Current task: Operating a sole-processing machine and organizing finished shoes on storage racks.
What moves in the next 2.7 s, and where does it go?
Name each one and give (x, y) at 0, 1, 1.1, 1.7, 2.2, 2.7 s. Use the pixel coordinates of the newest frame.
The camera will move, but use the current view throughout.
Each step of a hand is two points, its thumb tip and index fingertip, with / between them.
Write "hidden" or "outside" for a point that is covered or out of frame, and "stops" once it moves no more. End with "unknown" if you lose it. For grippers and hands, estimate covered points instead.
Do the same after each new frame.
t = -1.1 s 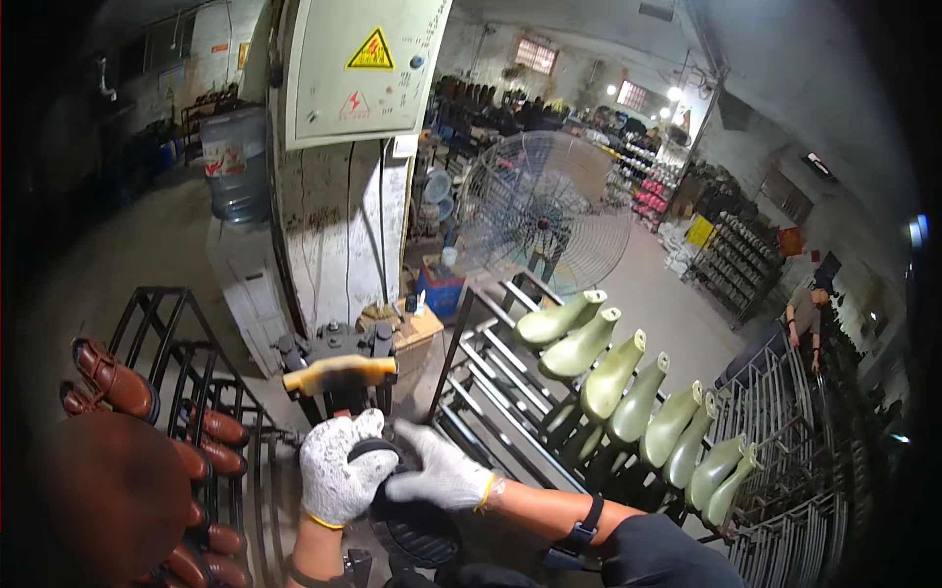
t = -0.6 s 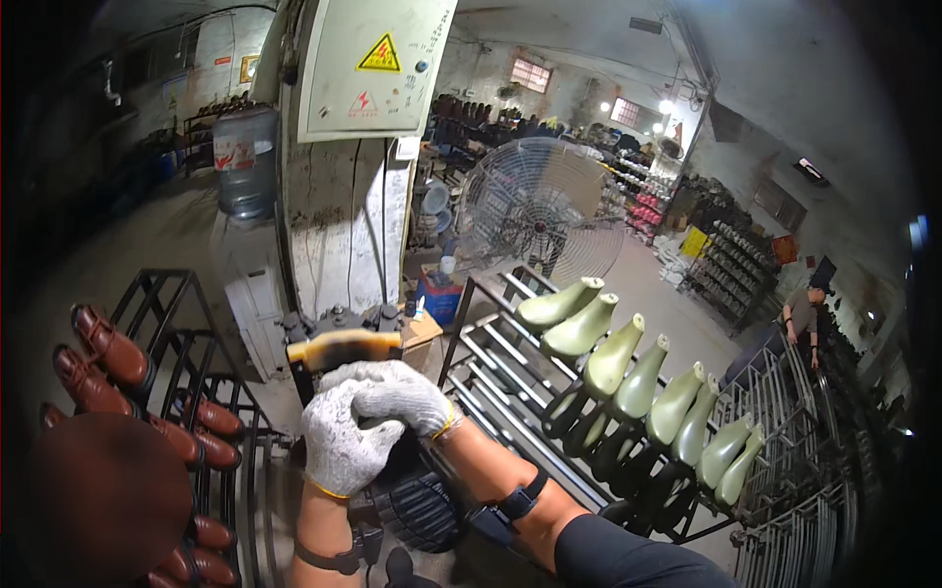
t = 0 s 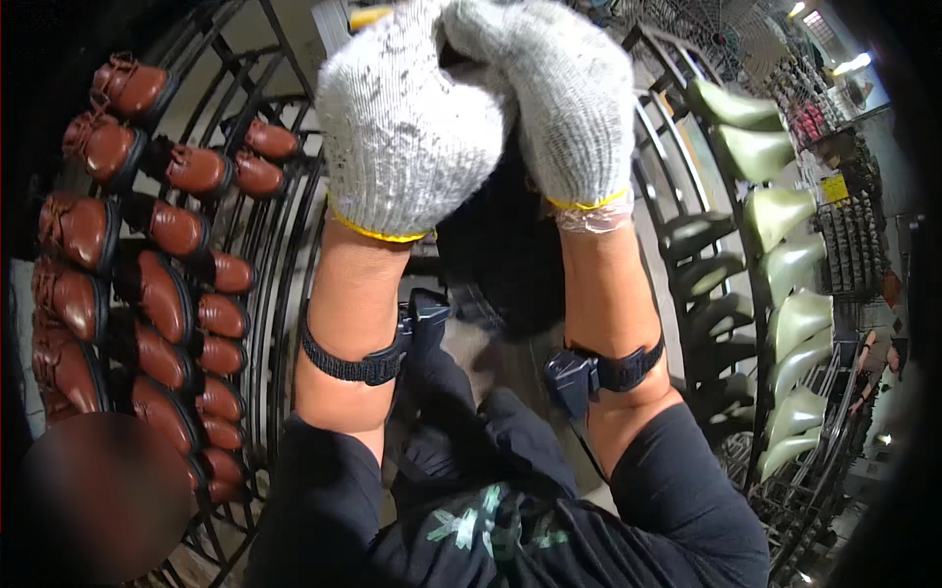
brown leather shoe with black sole: (497, 235) (517, 285) (527, 369) (393, 490) (293, 457) (316, 341)
left hand: (493, 67)/(492, 29) (571, 404)/(587, 355) (597, 432)/(606, 394) (362, 504)/(354, 482) (259, 468)/(280, 426) (309, 365)/(297, 344)
right hand: (470, 63)/(451, 35) (570, 396)/(584, 291) (592, 427)/(628, 280) (449, 529)/(422, 435) (334, 491)/(303, 411) (329, 349)/(317, 308)

